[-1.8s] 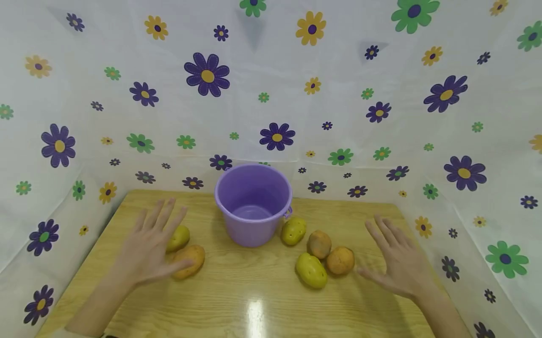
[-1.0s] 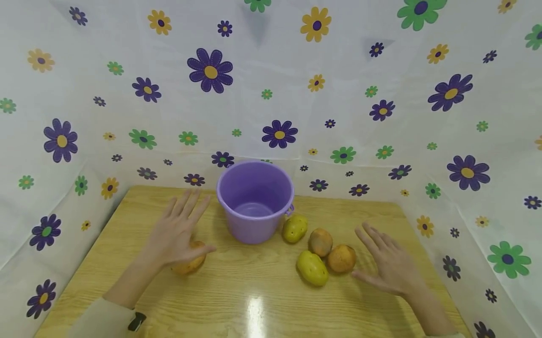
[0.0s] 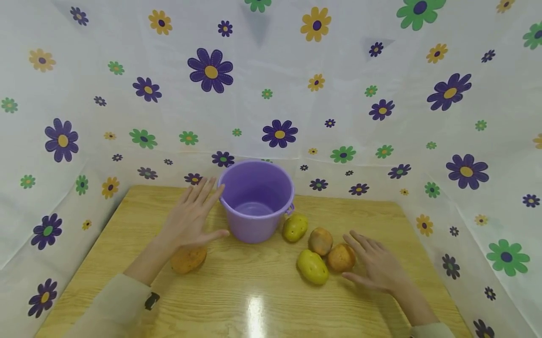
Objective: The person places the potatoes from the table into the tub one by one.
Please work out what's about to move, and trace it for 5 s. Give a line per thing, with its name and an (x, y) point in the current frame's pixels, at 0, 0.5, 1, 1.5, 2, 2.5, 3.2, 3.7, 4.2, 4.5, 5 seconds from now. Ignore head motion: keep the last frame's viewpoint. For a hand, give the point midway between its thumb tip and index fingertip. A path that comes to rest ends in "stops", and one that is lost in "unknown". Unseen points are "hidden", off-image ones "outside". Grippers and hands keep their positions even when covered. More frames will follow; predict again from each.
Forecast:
orange-brown potato: (341, 258) (341, 258) (341, 258) (340, 259) (340, 259) (346, 261) (351, 250) (348, 242) (340, 232) (336, 227) (331, 222)
left hand: (230, 207) (233, 205) (237, 202) stops
right hand: (342, 252) (341, 253) (340, 253) (337, 254) (337, 255) (343, 256) (347, 246) (344, 238) (337, 228) (333, 224) (328, 219)

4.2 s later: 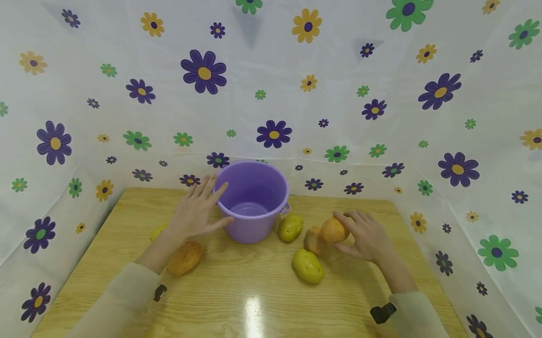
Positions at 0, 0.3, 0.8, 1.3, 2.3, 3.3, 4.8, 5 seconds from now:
orange-brown potato: (335, 231) (331, 226) (326, 221) (318, 212) (296, 196) (279, 188) (264, 193) (264, 193)
right hand: (332, 227) (327, 223) (322, 218) (315, 210) (292, 194) (277, 187) (261, 192) (261, 191)

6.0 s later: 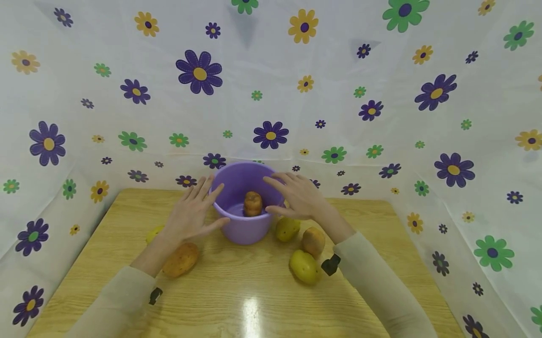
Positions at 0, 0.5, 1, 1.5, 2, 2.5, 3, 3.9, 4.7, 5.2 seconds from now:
right hand: (267, 192) (274, 200) (284, 212) (293, 222) (299, 229) (302, 233) stops

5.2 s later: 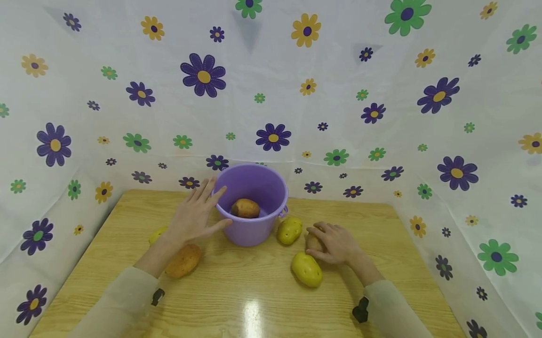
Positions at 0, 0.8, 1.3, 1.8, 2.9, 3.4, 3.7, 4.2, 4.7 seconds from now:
dull brown potato: (314, 243) (318, 241) (322, 233) (320, 226) (309, 208) (302, 200) (296, 197) (288, 194) (277, 193)
right hand: (308, 238) (311, 235) (312, 229) (311, 221) (300, 203) (294, 196) (287, 193) (279, 191) (268, 191)

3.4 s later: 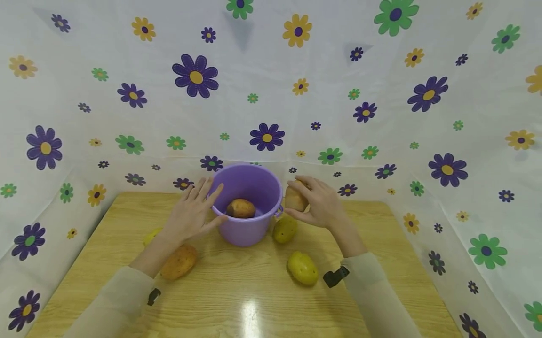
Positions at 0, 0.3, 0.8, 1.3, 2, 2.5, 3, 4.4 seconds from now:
dull brown potato: (296, 199) (290, 196) (282, 194) (271, 193) (258, 194) (253, 194) (252, 196) hidden
right hand: (288, 196) (281, 193) (273, 191) (262, 191) (251, 193) (246, 195) (244, 197) (250, 196)

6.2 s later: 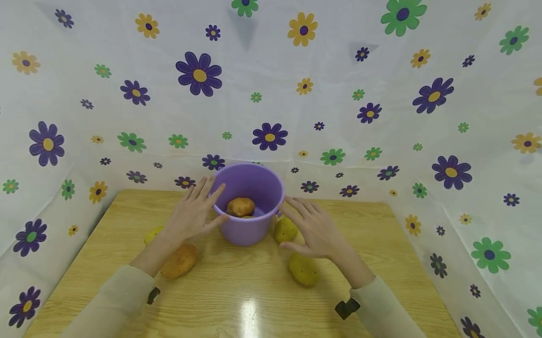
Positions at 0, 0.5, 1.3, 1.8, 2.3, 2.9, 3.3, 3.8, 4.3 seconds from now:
right hand: (281, 222) (284, 234) (289, 254) (292, 259) (292, 263) (290, 263) (291, 263) (291, 263) (293, 259)

